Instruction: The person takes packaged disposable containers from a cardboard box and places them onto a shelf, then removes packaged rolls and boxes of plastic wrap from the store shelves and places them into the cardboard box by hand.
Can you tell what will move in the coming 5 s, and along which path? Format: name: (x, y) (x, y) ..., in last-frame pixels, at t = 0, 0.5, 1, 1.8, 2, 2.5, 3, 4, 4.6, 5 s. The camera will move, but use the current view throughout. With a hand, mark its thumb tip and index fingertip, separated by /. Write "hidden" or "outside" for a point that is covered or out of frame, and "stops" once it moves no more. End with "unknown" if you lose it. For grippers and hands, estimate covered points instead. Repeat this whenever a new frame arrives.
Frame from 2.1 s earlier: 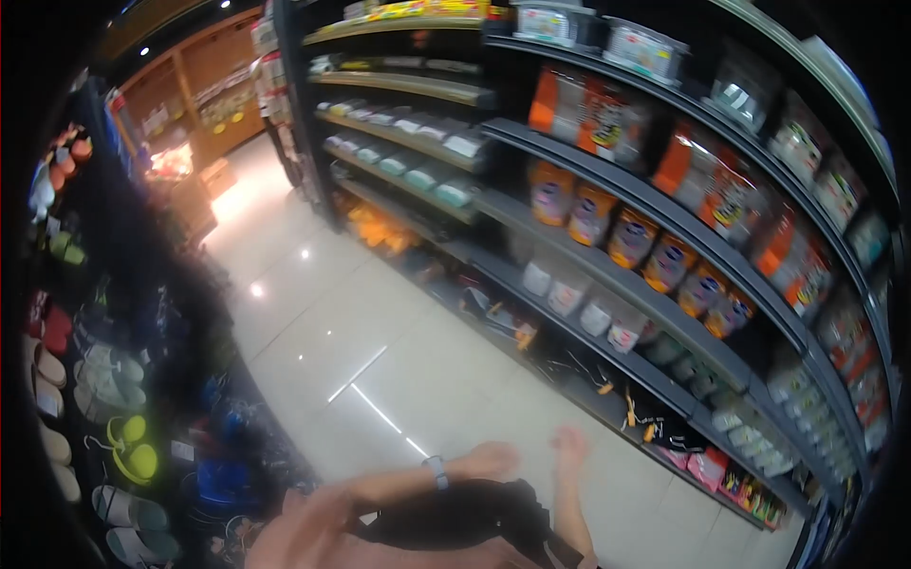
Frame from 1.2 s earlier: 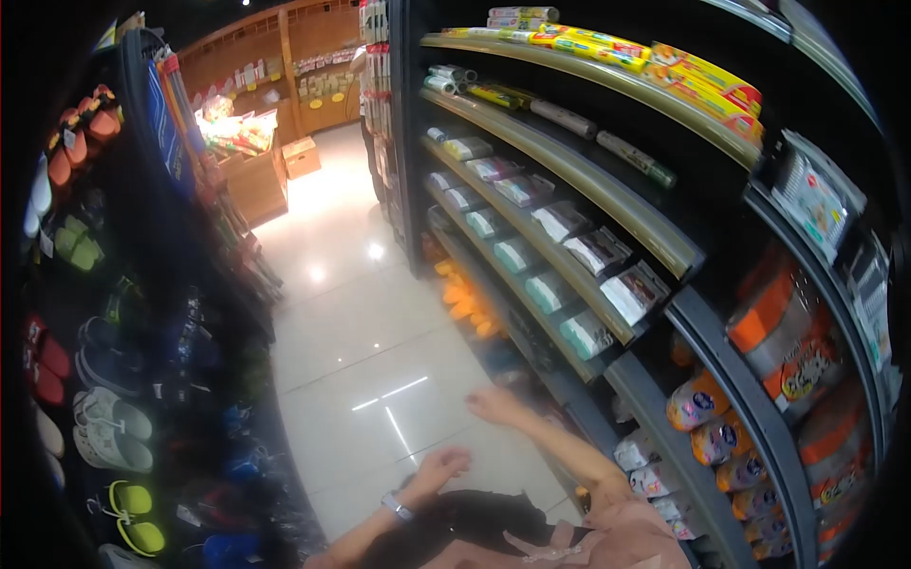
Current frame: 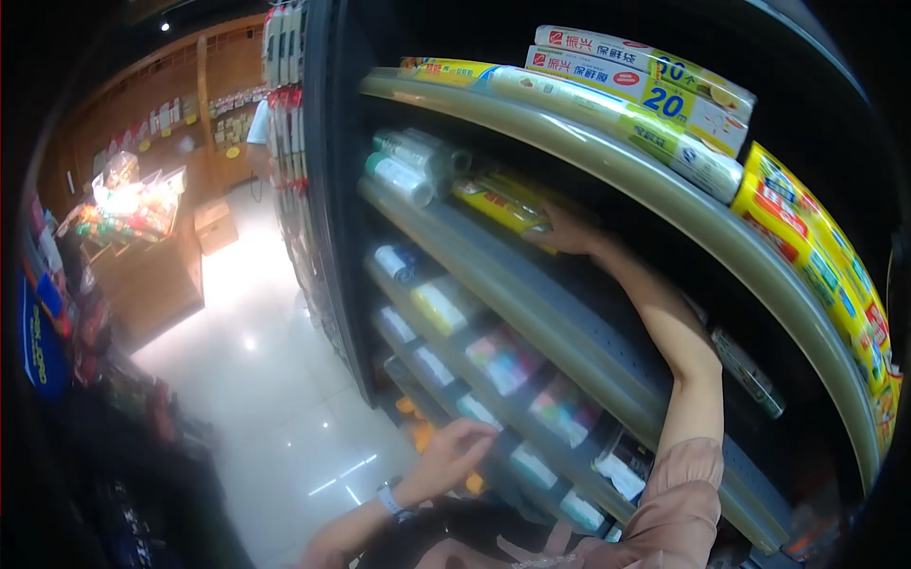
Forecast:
yellow plastic wrap roll with green end: (501, 212) (501, 224) (499, 229) (513, 534) outside outside hidden hidden hidden hidden
yellow plastic wrap roll: (512, 192) (501, 190) (506, 194) (565, 549) outside outside hidden hidden hidden hidden
left hand: (488, 443)/(491, 434) (482, 295)/(486, 285) (463, 308)/(471, 296) outside outside outside unknown
right hand: (524, 237)/(540, 210) (514, 242)/(523, 217) (505, 248)/(529, 232) outside outside unknown

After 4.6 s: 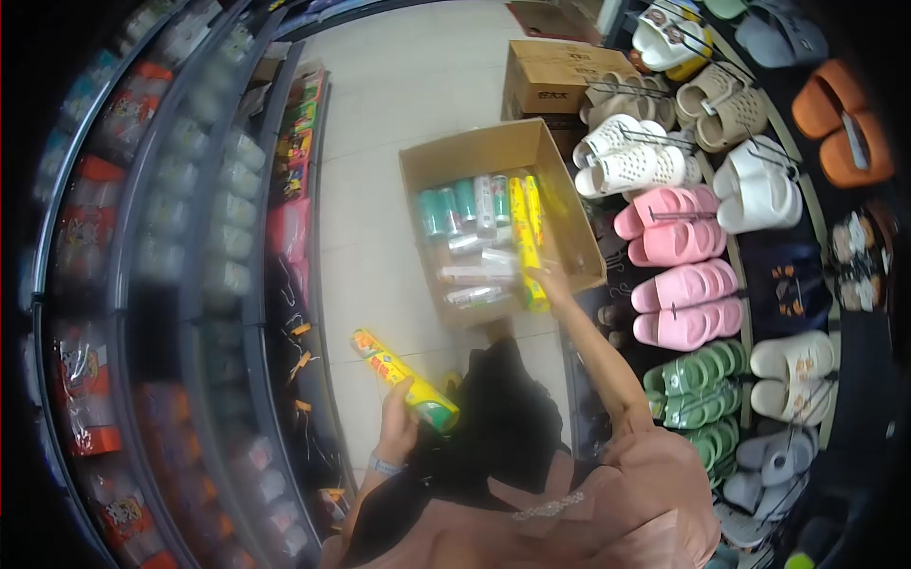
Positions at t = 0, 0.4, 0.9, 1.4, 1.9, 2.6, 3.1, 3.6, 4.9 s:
yellow plastic wrap roll with green end: (404, 380) (428, 343) (484, 268) (456, 256) stops
yellow plastic wrap roll: (532, 267) (544, 241) stops
left hand: (405, 379)/(413, 375) (439, 319)/(445, 323) (504, 293)/(483, 278) (456, 387)/(444, 378) (418, 551)/(412, 546) outside outside outside unknown
right hand: (526, 270)/(531, 264) (531, 279)/(536, 270) (487, 259)/(482, 267) (459, 296)/(460, 292) (389, 479)/(390, 480) outside outside outside unknown

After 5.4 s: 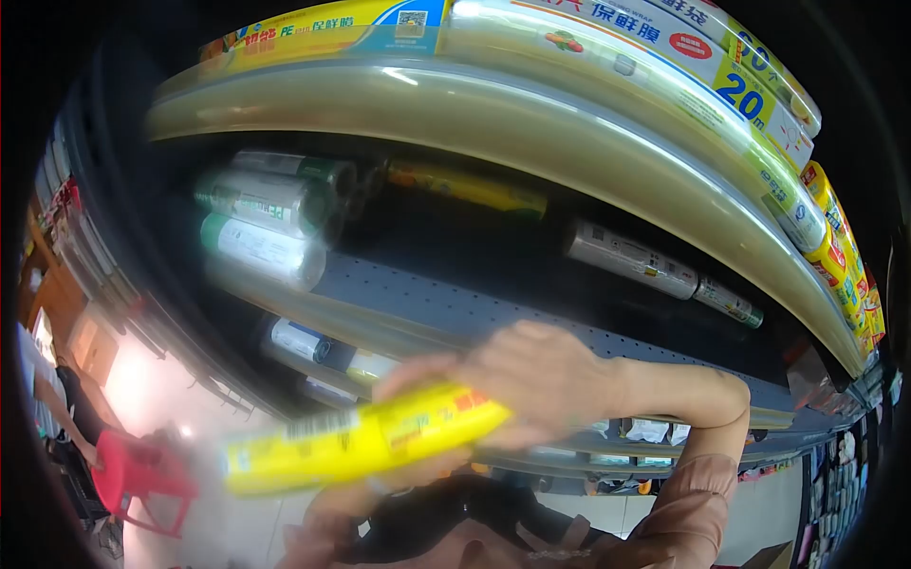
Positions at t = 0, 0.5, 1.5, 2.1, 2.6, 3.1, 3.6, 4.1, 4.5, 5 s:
yellow plastic wrap roll: (367, 438) (328, 461) (650, 537) (706, 568) (751, 551) outside outside (787, 564) (792, 554) (792, 563)
yellow plastic wrap roll: (467, 188) (437, 189) (711, 509) outside (746, 564) outside outside outside outside (773, 566)
left hand: (476, 458)/(433, 361) (408, 484)/(362, 418) outside/(673, 551) outside (752, 561)/(752, 557) outside outside (792, 565)/(786, 567) (795, 556)/(790, 558) (796, 568)/(794, 562)
right hand: (481, 434)/(469, 381) (480, 215)/(482, 173) (692, 556)/(715, 530) outside (750, 567)/(744, 564) outside outside outside (787, 567)/(781, 568) (794, 564)/(790, 563)

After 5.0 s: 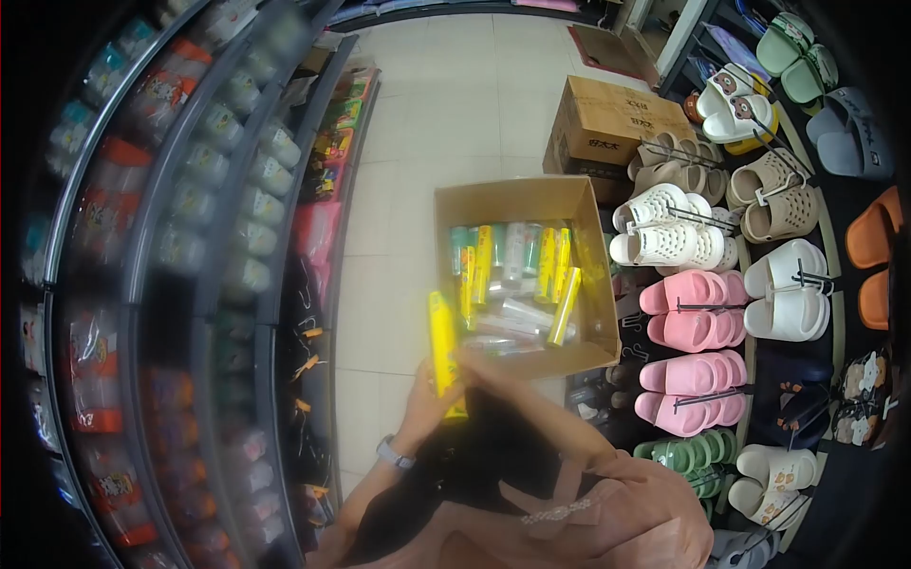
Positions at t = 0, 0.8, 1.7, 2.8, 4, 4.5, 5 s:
yellow plastic wrap roll: (446, 356) (539, 259) stops
left hand: (461, 385)/(444, 359) (438, 444)/(418, 424) outside outside unknown
right hand: (456, 352)/(444, 360) (465, 337)/(466, 339) outside outside unknown

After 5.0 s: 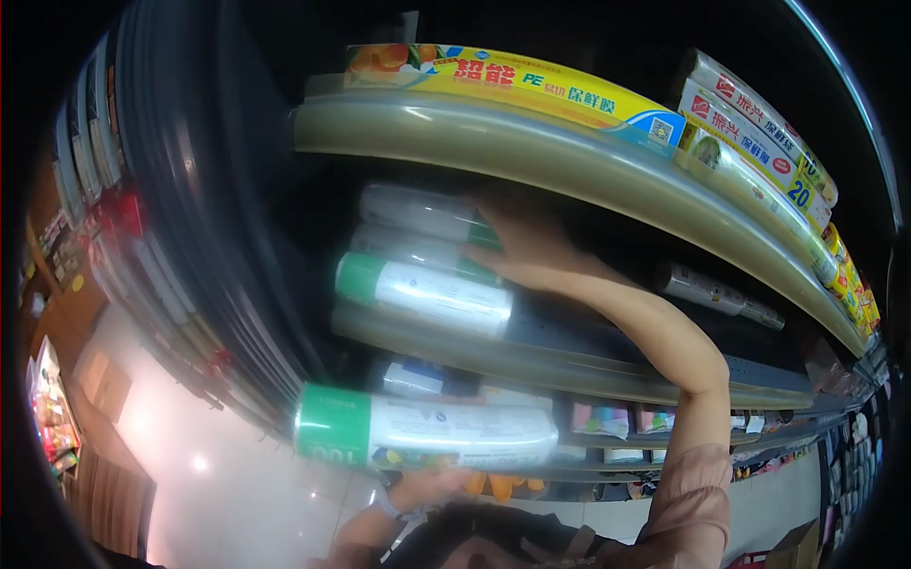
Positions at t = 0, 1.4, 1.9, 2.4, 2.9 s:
white bag roll with green end: (424, 430) outside (813, 545) hidden hidden
clear bag roll with white and green label: (430, 216) outside (772, 568) outside (800, 558)
left hand: (469, 470)/(450, 407) outside outside/(769, 566) (787, 561)/(780, 562) (804, 550)/(795, 556)
right hand: (468, 250)/(472, 198) outside outside outside (802, 561)/(795, 563)

